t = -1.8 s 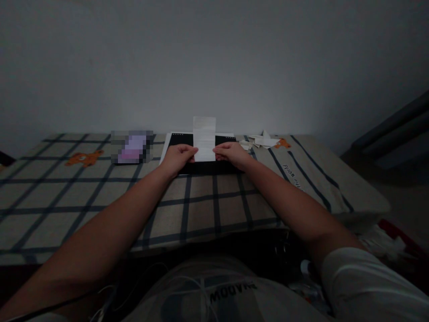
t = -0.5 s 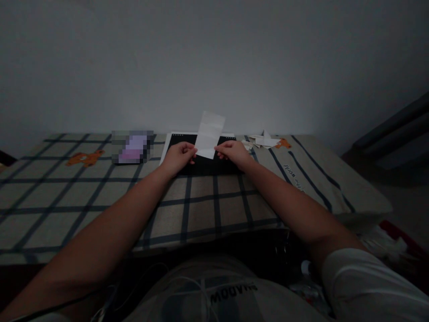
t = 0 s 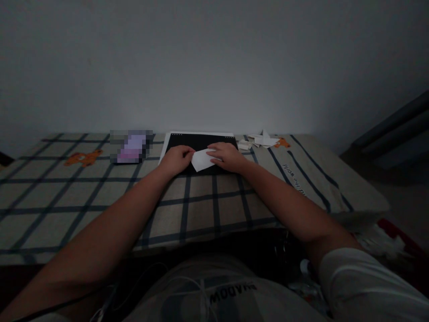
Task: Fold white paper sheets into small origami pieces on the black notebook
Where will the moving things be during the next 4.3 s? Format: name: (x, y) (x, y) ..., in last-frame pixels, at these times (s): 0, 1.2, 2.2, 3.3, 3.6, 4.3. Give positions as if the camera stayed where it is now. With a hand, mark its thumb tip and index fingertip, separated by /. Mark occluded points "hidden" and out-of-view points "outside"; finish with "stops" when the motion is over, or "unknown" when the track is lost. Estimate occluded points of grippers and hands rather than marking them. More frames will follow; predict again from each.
white paper sheet: (204, 159) (208, 159) (209, 159) (207, 148) (205, 149) (202, 151)
left hand: (193, 153)/(196, 154) (203, 163)/(200, 159) (200, 156)/(201, 150) (207, 161)/(204, 155) (204, 161)/(202, 156) (193, 157)/(198, 154)
right hand: (212, 159)/(206, 154) (215, 158)/(215, 160) (211, 169)/(211, 157) (222, 148)/(223, 153) (220, 156)/(221, 150) (213, 166)/(206, 159)

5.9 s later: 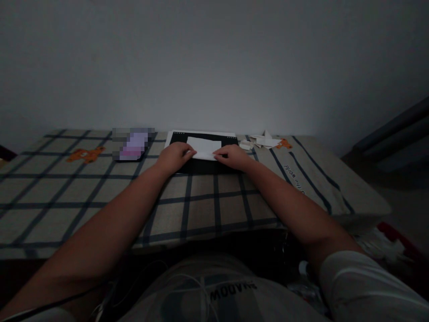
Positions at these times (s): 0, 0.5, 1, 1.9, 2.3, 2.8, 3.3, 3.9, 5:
white paper sheet: (204, 148) (204, 149) (206, 150) (205, 155) stops
right hand: (215, 157)/(212, 158) (215, 159)/(210, 160) (210, 165)/(207, 166) (210, 164)/(206, 161) (210, 165)/(204, 157) (210, 165)/(204, 156) (210, 165)/(204, 156) (210, 165)/(204, 157) (213, 163)/(206, 156)

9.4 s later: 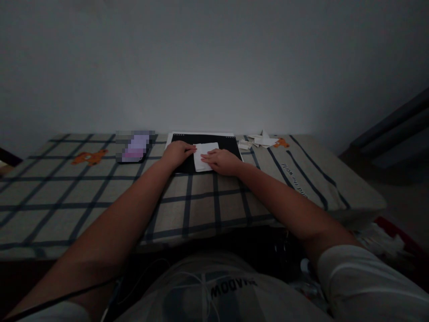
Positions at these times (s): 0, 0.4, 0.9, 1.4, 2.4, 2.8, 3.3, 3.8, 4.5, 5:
left hand: (194, 151)/(196, 150) (195, 157)/(197, 151) (197, 160)/(198, 149) (198, 160)/(200, 153) (200, 164)/(201, 153) (200, 161)/(200, 156) (197, 158)/(199, 153) (195, 154)/(194, 151) (193, 148)/(192, 148) (195, 153)/(193, 150)

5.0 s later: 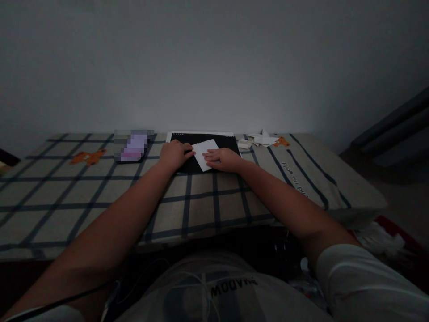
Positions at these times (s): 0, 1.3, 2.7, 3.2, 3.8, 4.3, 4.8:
left hand: (194, 152)/(192, 150) (204, 166)/(195, 152) (196, 153)/(194, 148) (196, 153)/(195, 155) (202, 160)/(201, 161) (205, 167)/(203, 159) (206, 169)/(203, 159)

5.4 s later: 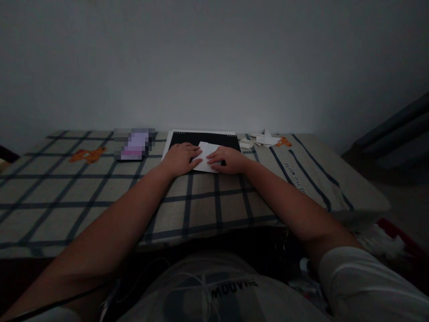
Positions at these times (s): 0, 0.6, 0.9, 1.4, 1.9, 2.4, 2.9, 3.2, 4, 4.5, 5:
left hand: (201, 160)/(203, 153) (208, 170)/(208, 167) (205, 162)/(205, 162) (194, 157)/(198, 156) (201, 161)/(199, 164) (203, 162)/(200, 163) (196, 151)/(194, 156) (191, 147)/(192, 145) (201, 158)/(204, 144) (201, 158)/(202, 149) (203, 160)/(202, 150)
right hand: (212, 168)/(206, 166) (212, 167)/(207, 165) (213, 170)/(209, 164) (217, 162)/(214, 163) (216, 165)/(214, 165) (215, 162)/(212, 160) (216, 153)/(222, 161) (216, 154)/(221, 161) (208, 164)/(210, 167) (210, 164)/(206, 156) (212, 162)/(208, 158)

